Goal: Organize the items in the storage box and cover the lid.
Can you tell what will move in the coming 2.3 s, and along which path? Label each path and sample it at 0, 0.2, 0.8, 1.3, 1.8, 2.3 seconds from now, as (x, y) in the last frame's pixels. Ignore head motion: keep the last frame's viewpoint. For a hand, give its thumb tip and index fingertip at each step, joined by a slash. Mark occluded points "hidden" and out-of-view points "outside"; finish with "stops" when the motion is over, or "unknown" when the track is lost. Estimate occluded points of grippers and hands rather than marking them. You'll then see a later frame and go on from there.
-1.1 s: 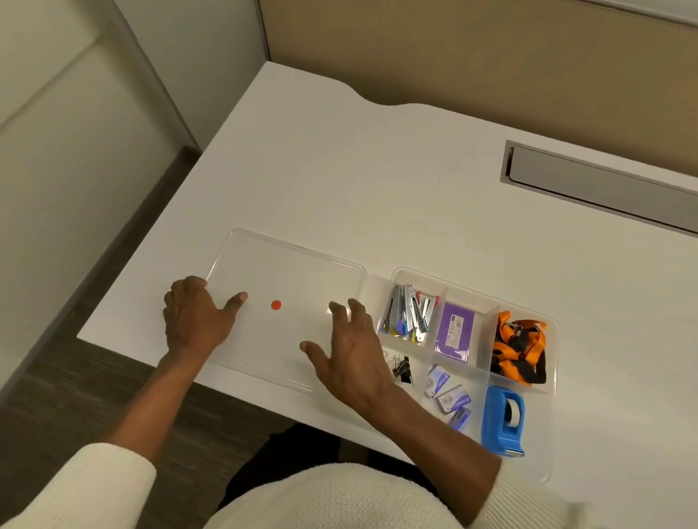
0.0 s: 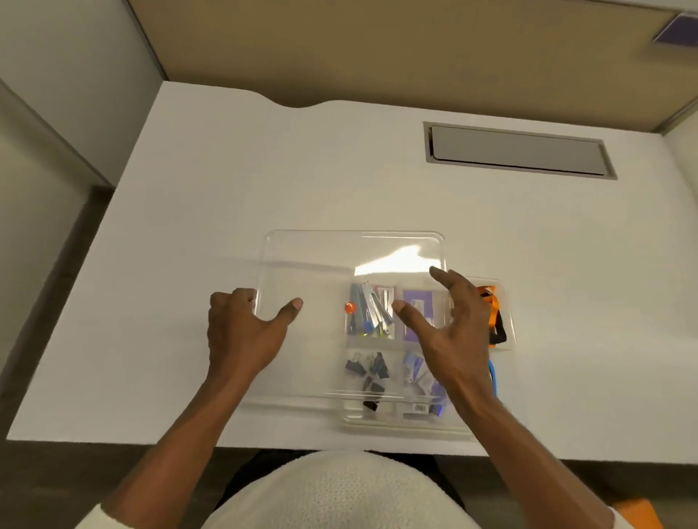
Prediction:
clear plastic lid with orange dot sticker: (350, 311) (413, 326) (440, 343) stops
left hand: (296, 298)/(254, 296) (353, 321)/(311, 308) (393, 349)/(352, 334) (382, 351)/(333, 308) (386, 348)/(350, 296) (409, 335)/(369, 276)
right hand: (397, 302)/(432, 268) (464, 321)/(494, 286) (480, 350)/(503, 315) (466, 358)/(501, 316) (467, 347)/(501, 303) (447, 337)/(483, 285)

